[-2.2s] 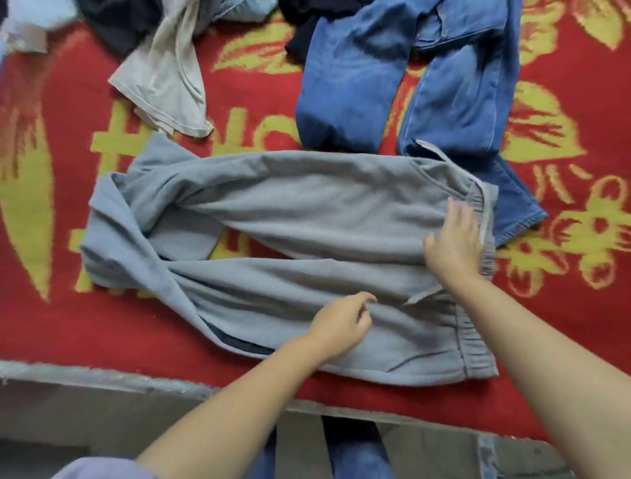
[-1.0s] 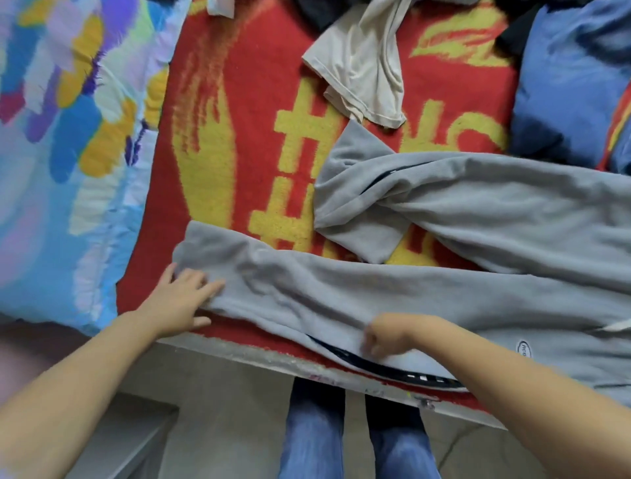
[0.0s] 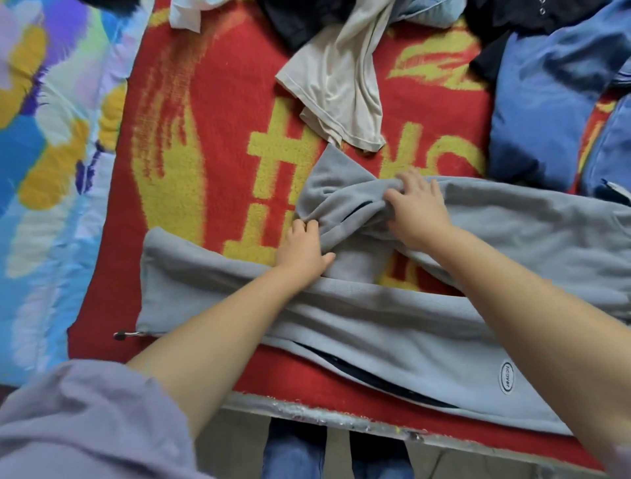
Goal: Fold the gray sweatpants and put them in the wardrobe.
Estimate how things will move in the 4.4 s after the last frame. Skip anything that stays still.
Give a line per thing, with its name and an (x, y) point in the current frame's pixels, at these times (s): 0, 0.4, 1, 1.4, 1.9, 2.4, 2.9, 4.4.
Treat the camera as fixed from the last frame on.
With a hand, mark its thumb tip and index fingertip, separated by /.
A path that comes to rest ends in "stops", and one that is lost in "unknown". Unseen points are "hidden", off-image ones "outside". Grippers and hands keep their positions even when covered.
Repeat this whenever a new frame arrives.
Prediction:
gray sweatpants: (414, 306) (427, 296) (399, 277) (388, 276) (372, 275) (374, 257) (381, 262) (383, 289)
left hand: (330, 254)/(314, 231) (240, 138)/(251, 115) (175, 133)/(171, 120) (247, 268)/(247, 249) (186, 191)/(175, 192) (171, 107)/(163, 101) (164, 202)/(162, 210) (217, 201)/(224, 167)
right hand: (392, 219)/(387, 201) (417, 190)/(412, 189) (440, 158)/(435, 146) (381, 271)/(379, 258) (386, 211)/(374, 199) (408, 153)/(418, 141) (331, 267)/(329, 259) (393, 215)/(385, 213)

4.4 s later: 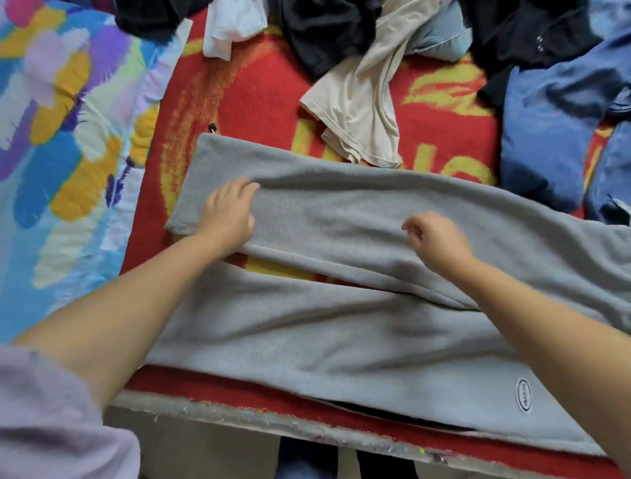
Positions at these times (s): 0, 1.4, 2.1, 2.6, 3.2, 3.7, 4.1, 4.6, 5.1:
gray sweatpants: (404, 301) (400, 337) (481, 366) (460, 360) (478, 369) (474, 369) (384, 347) (356, 339) (360, 340)
left hand: (244, 213)/(251, 182) (244, 333)/(247, 323) (527, 374)/(515, 351) (509, 405)/(511, 390) (566, 439)/(562, 415) (550, 435)/(530, 387) (434, 347)/(454, 350) (461, 339)/(449, 336) (461, 353)/(435, 312)
right hand: (414, 229)/(405, 227) (445, 362)/(420, 342) outside outside/(622, 407) outside outside (478, 369)/(485, 354) (564, 359)/(558, 346) (525, 359)/(516, 348)

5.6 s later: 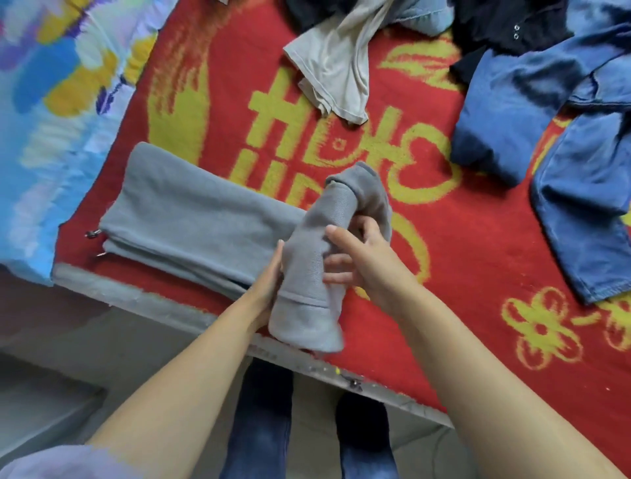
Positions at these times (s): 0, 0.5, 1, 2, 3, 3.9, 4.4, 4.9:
gray sweatpants: (261, 237) (235, 235) (226, 239) (229, 237) (244, 237) (237, 233) (198, 222) (198, 221)
left hand: (284, 243)/(316, 259) (195, 249)/(244, 271) (212, 276)/(204, 278) (285, 313)/(282, 325) (198, 278)/(203, 285) (302, 321)/(274, 294) (96, 255)/(84, 246) (127, 252)/(135, 265)
right hand: (322, 228)/(335, 222) (246, 307)/(244, 268) (287, 191)/(297, 196) (324, 232)/(337, 231) (281, 189)/(290, 194) (329, 237)/(286, 251) (134, 131)/(132, 123) (195, 142)/(204, 158)

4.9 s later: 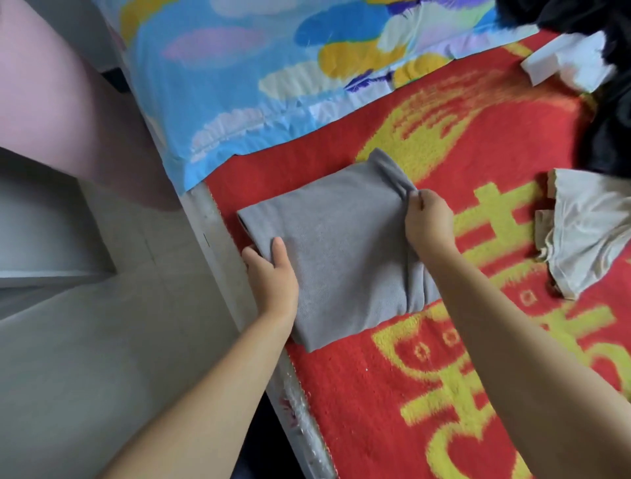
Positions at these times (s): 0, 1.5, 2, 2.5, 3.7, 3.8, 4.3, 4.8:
gray sweatpants: (340, 247) (333, 235) (332, 234) outside outside outside outside outside
left hand: (275, 236)/(265, 247) (332, 321)/(327, 277) (286, 279)/(306, 230) outside outside outside outside outside
right hand: (415, 191)/(408, 210) (393, 294)/(370, 256) (390, 256)/(352, 220) outside outside outside outside (1, 232)/outside

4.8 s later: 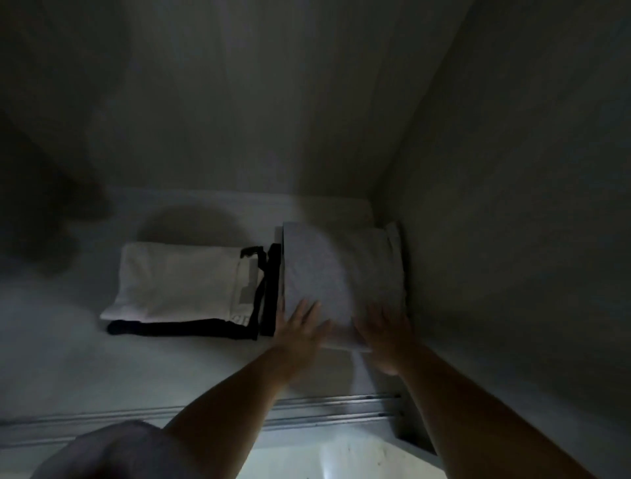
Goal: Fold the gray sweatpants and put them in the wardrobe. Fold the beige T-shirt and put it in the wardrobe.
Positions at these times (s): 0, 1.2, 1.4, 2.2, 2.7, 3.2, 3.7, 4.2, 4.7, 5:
gray sweatpants: (342, 281) (539, 350) (539, 350) hidden hidden hidden hidden hidden hidden hidden

